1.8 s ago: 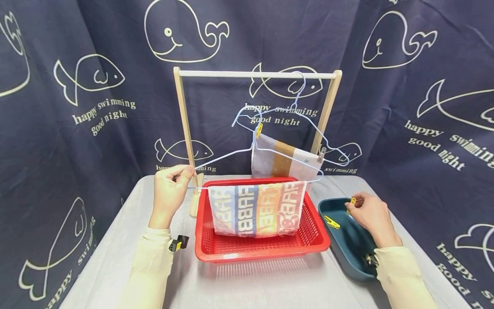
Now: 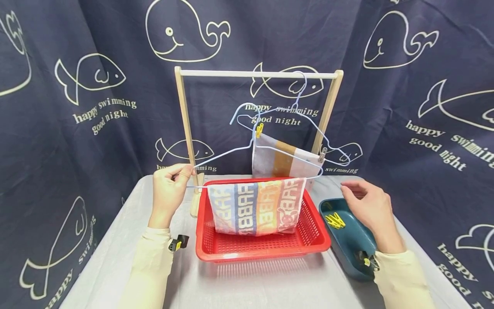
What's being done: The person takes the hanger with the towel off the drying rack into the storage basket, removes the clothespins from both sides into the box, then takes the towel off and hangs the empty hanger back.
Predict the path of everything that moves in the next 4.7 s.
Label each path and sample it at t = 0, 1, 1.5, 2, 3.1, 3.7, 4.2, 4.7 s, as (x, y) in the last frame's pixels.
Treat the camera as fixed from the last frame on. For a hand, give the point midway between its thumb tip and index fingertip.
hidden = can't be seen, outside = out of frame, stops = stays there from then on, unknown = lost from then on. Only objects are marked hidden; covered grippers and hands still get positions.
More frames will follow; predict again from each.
light blue wire hanger: (254, 148) (252, 145) (251, 144) (253, 145) (250, 143) (249, 142) (248, 140) (247, 138)
right hand: (348, 186) (307, 183) (303, 186) (289, 193) (286, 208) (287, 216) (286, 221) (286, 212)

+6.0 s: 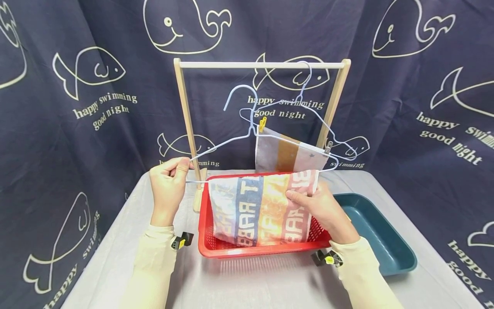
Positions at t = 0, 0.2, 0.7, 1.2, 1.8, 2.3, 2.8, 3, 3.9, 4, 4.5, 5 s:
right hand: (293, 190) (292, 194) (288, 200) (287, 205) (287, 209) (288, 213) (287, 215) (288, 210) (299, 186) (298, 187) (295, 191) (292, 197)

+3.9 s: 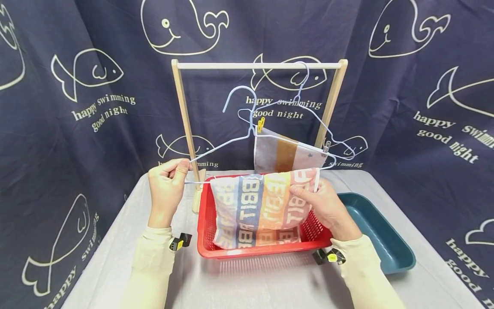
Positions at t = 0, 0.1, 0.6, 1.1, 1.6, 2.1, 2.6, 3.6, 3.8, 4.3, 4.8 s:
light blue wire hanger: (252, 137) (252, 138) (250, 136) (249, 136) (249, 135) (244, 131) (246, 132) (255, 141) (260, 147) (265, 153) (265, 155)
colorful striped lettered towel: (262, 209) (262, 210) (261, 209) (260, 208) (261, 206) (261, 227) stops
left hand: (194, 162) (194, 162) (191, 162) (191, 162) (191, 162) (188, 162) (191, 162) (197, 165) (202, 168) (207, 170) (207, 172)
right hand: (297, 186) (296, 186) (293, 191) (290, 197) (291, 201) (292, 201) (295, 201) (343, 168) (345, 164) (330, 176) (325, 181)

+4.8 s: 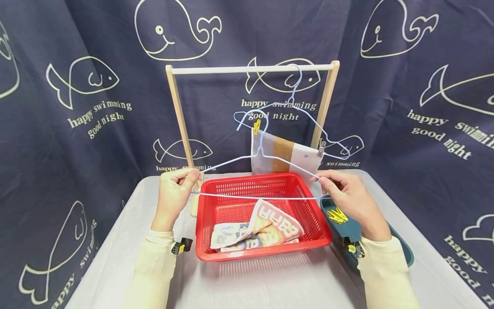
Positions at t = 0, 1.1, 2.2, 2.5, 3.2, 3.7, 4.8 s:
light blue wire hanger: (260, 157) (264, 155) (291, 133) (289, 133) (283, 138) (282, 136) (252, 92)
left hand: (203, 175) (207, 171) (188, 134) (190, 138) (194, 146) stops
right hand: (321, 181) (328, 178) (351, 169) (349, 170) (343, 172) (340, 171) (312, 122)

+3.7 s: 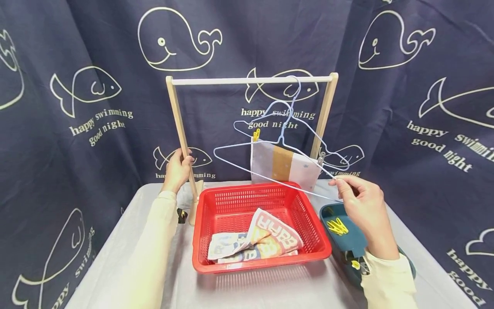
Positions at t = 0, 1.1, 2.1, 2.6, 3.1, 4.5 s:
light blue wire hanger: (281, 145) (252, 101) (218, 103) (219, 107) (220, 113) (221, 115)
right hand: (339, 180) (310, 132) (269, 127) (268, 131) (268, 138) (272, 147)

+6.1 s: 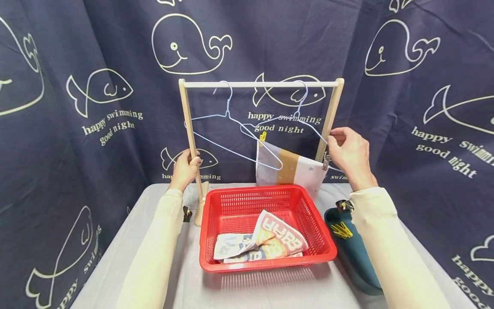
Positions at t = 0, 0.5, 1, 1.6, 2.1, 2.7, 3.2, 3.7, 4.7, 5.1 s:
light blue wire hanger: (297, 118) (297, 118) (297, 118) (297, 118) (299, 115) (306, 104) (313, 106) (315, 125) (305, 169) (304, 171)
white towel with brown stripe: (289, 168) (289, 168) (289, 168) (289, 168) (293, 170) (300, 166) (306, 172) (313, 182) (309, 197) (308, 197)
yellow clothespin: (263, 138) (263, 138) (263, 138) (263, 138) (264, 139) (268, 129) (270, 135) (273, 152) (267, 201) (265, 200)
gray clothespin: (326, 161) (326, 161) (326, 161) (326, 161) (332, 159) (342, 150) (352, 156) (355, 172) (353, 210) (353, 210)
right hand: (337, 133) (336, 147) (335, 150) (337, 150) (342, 145) (354, 134) (363, 139) (366, 156) (357, 196) (358, 196)

